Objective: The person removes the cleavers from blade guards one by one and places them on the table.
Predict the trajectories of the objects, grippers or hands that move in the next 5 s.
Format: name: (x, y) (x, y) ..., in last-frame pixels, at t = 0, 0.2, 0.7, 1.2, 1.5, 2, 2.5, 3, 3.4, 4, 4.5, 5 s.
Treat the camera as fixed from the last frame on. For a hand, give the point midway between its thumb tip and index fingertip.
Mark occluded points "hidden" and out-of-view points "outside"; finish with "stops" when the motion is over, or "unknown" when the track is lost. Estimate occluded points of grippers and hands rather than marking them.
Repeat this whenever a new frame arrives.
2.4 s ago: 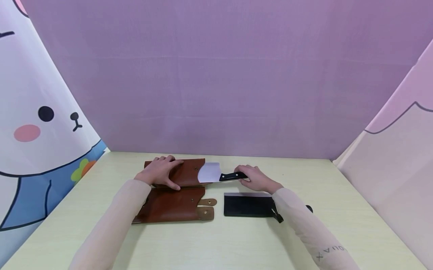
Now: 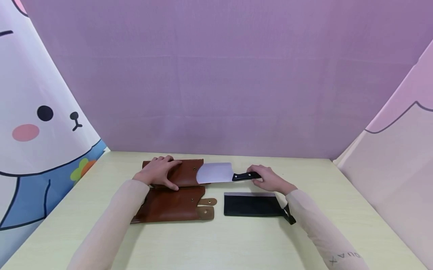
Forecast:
silver cleaver with black handle: (222, 173) (223, 173) (227, 173) (229, 173) (232, 173) (234, 173) (237, 173) (240, 173) (243, 172) (248, 172) (254, 173) (260, 175)
right hand: (249, 178) (250, 178) (254, 178) (257, 178) (259, 178) (262, 178) (265, 179) (268, 178) (270, 178) (276, 178) (282, 180) (288, 183)

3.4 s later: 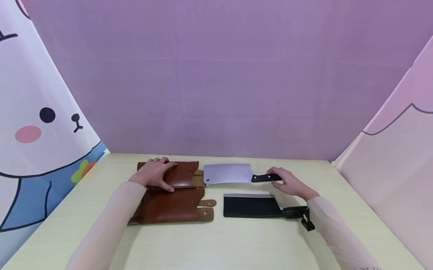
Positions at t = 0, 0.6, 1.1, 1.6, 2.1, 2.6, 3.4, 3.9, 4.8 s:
silver cleaver with black handle: (242, 174) (246, 174) (253, 174) (258, 177) (260, 177) (260, 178) (260, 179) (259, 179) hidden
right hand: (268, 179) (273, 180) (280, 182) (286, 184) stops

